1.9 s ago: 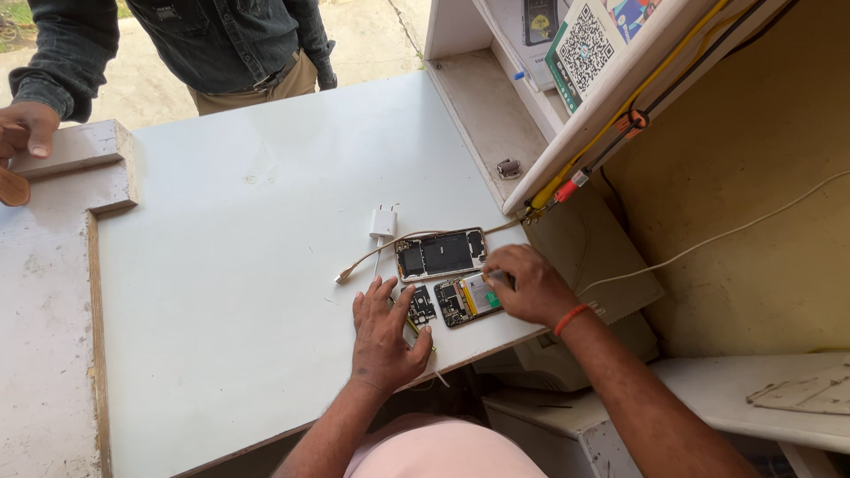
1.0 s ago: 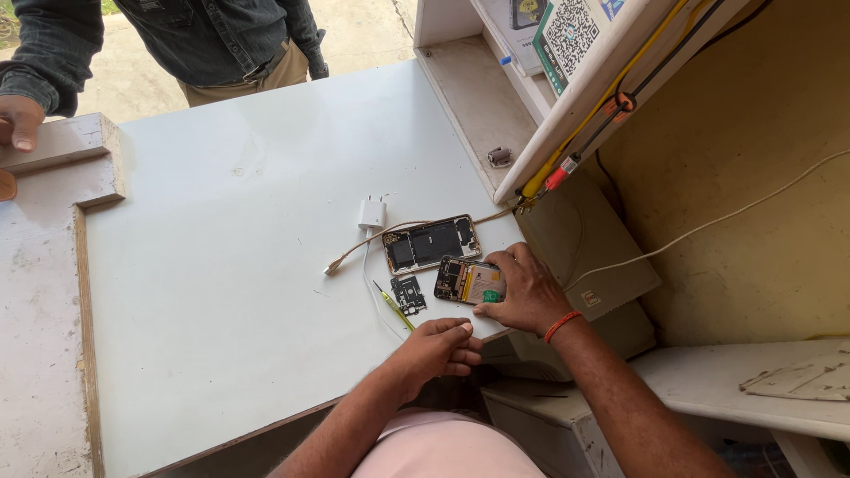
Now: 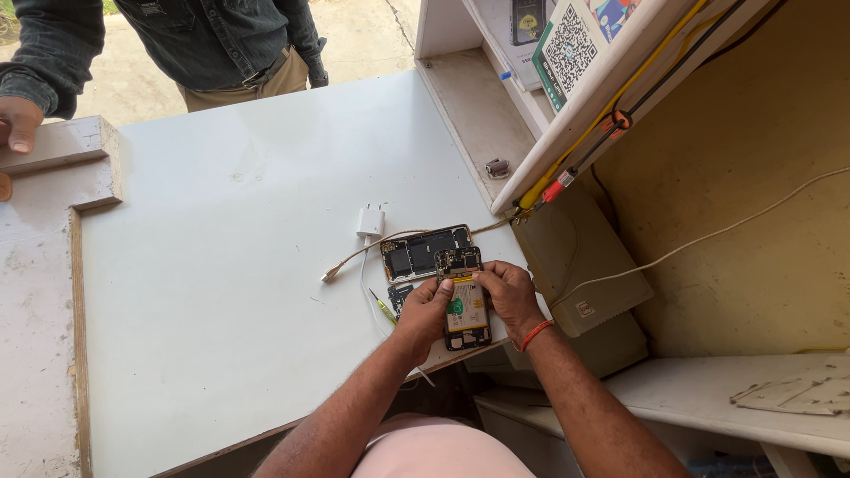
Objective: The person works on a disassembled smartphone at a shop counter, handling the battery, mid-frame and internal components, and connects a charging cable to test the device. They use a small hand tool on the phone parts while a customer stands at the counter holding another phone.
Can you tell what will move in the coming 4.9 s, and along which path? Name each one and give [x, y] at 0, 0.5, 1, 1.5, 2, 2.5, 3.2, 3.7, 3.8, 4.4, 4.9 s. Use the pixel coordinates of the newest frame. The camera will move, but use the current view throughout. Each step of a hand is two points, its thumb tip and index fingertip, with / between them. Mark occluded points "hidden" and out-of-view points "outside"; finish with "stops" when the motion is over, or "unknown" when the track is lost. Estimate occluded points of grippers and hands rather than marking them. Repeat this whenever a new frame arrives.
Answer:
left hand: [449, 277]/[462, 284] [450, 279]/[463, 288] [458, 290]/[463, 291] [466, 306]/[464, 290] [463, 304]/[462, 289] [463, 305]/[462, 288] [462, 305]/[462, 288] [463, 304]/[462, 288] [463, 304]/[463, 288] [452, 304]/[451, 291] [451, 302]/[452, 289]
right hand: [476, 272]/[470, 278] [473, 271]/[470, 282] [478, 273]/[469, 279] [481, 288]/[479, 275] [478, 289]/[476, 279] [477, 286]/[480, 280] [475, 287]/[474, 279] [474, 286]/[475, 281] [475, 287]/[476, 282] [467, 287]/[466, 281] [464, 287]/[469, 280]

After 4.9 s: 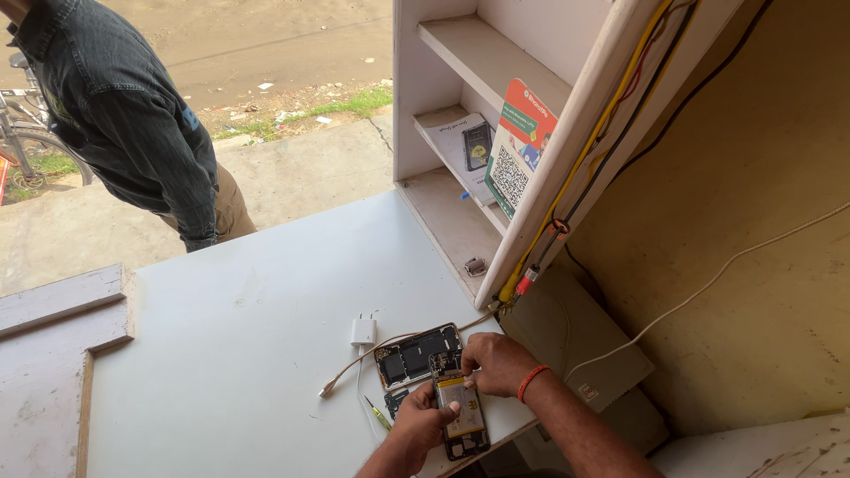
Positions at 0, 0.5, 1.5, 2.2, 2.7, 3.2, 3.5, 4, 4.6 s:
opened smartphone with exposed battery: [460, 405] [458, 403] [466, 402] [467, 403] [469, 401] [460, 394] [454, 392] [450, 388] [443, 387]
long beige charging cable: [695, 292] [695, 292] [695, 292] [695, 292] [695, 292] [695, 292] [695, 292] [695, 292] [684, 366]
left hand: [459, 403]/[459, 388] [458, 401]/[458, 385] [466, 405]/[464, 389] [468, 406]/[466, 389] [468, 401]/[464, 388] [456, 389]/[455, 378] [451, 386]/[452, 380] [442, 383]/[448, 382] [441, 382]/[444, 378]
right hand: [470, 386]/[474, 377] [468, 381]/[474, 369] [475, 371]/[477, 371] [475, 371]/[478, 375] [475, 369]/[479, 374] [478, 378]/[476, 373] [491, 419]/[484, 410] [576, 370]/[580, 390] [526, 442]/[528, 443]

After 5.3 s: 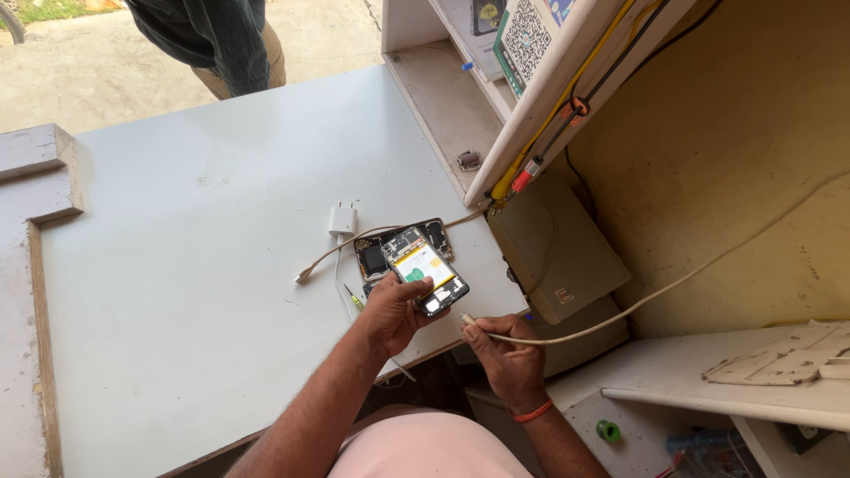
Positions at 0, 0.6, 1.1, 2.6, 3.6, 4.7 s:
opened smartphone with exposed battery: [424, 271] [420, 267] [420, 267] [400, 260] [402, 271] [402, 272]
long beige charging cable: [671, 285] [658, 247] [659, 269] [645, 217] [651, 209] [649, 206]
right hand: [474, 332]/[479, 327] [465, 311]/[470, 306] [460, 315]/[464, 307] [450, 305]/[454, 299] [460, 297]/[466, 289] [460, 315]/[479, 319]

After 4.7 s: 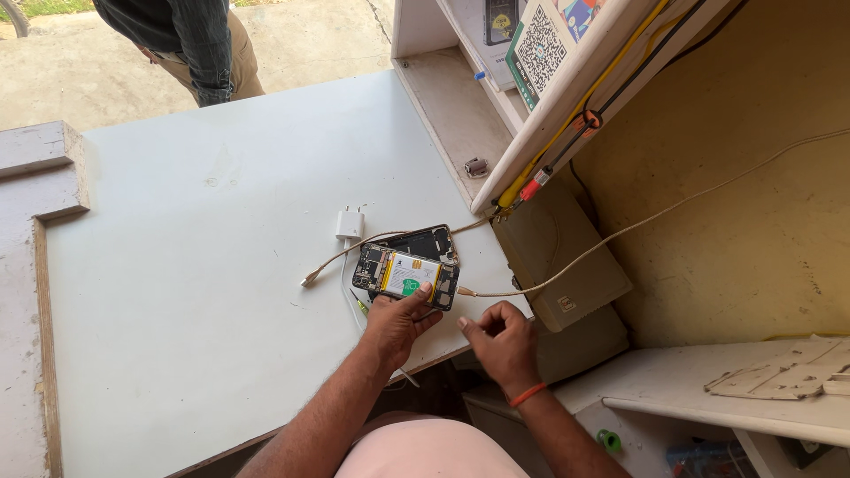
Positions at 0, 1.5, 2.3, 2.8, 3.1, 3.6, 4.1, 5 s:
opened smartphone with exposed battery: [405, 276] [425, 273] [421, 278] [421, 279] [422, 280] [423, 280] [414, 285] [429, 275]
long beige charging cable: [653, 216] [656, 250] [652, 261] stops
left hand: [427, 286]/[426, 285] [429, 286]/[427, 285] [422, 288]/[405, 298] [422, 290]/[404, 300] [423, 290]/[405, 299] [424, 291]/[408, 298] [416, 296]/[398, 308] [433, 284]/[425, 291]
right hand: [462, 320]/[481, 325] [466, 264]/[458, 268] [434, 339]/[455, 348] [428, 345]/[451, 355] [428, 345]/[450, 355] [428, 345]/[451, 356] [422, 351]/[445, 362] [436, 338]/[459, 351]

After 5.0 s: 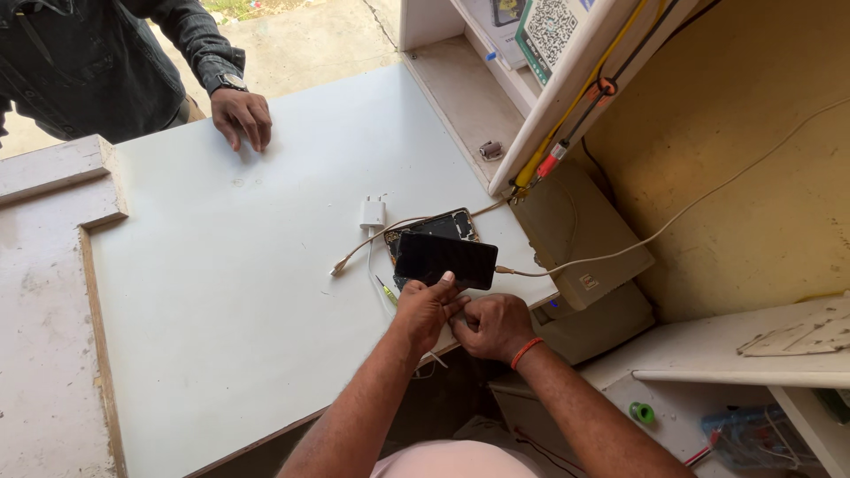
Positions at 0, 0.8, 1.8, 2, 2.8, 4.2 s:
left hand: [451, 268]/[443, 276] [439, 266]/[424, 277] [443, 266]/[430, 275] [444, 267]/[433, 273] [442, 271]/[429, 281] [440, 268]/[428, 279]

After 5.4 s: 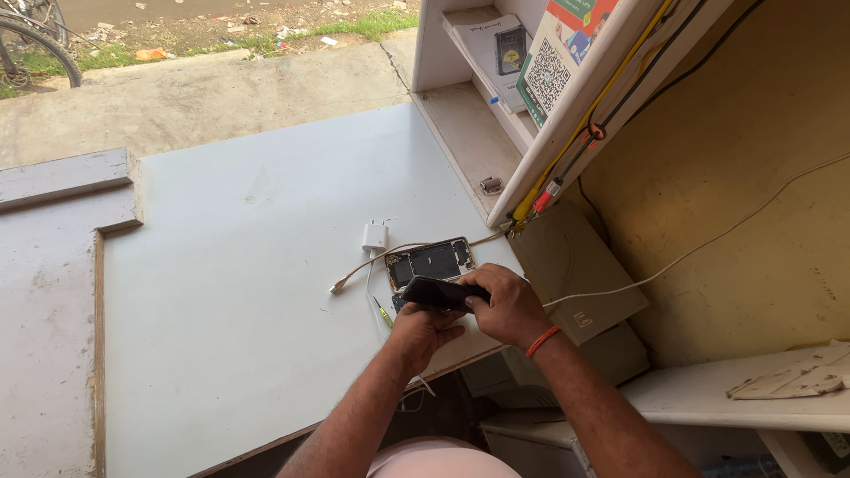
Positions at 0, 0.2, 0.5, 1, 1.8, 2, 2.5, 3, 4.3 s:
opened smartphone with exposed battery: [449, 293] [461, 296] [471, 308] [467, 313] [463, 310] [466, 310] [468, 310] [462, 310] [456, 320]
small green screwdriver: [385, 316] [385, 316] [385, 316] [385, 316] [396, 340] [399, 346] [391, 336] [499, 294] [509, 285]
left hand: [450, 307]/[451, 288] [423, 296]/[438, 279] [414, 290]/[431, 285] [458, 354]/[452, 301] [443, 351]/[441, 294] [405, 324]/[397, 304] [380, 338]/[376, 310] [457, 340]/[456, 312] [465, 338]/[471, 318]
right hand: [472, 301]/[464, 287] [488, 297]/[482, 290] [501, 317]/[490, 312] [493, 329]/[480, 320] [477, 333]/[471, 321] [439, 336]/[436, 325] [406, 348]/[417, 349] [507, 293]/[508, 289] [514, 284]/[514, 260]

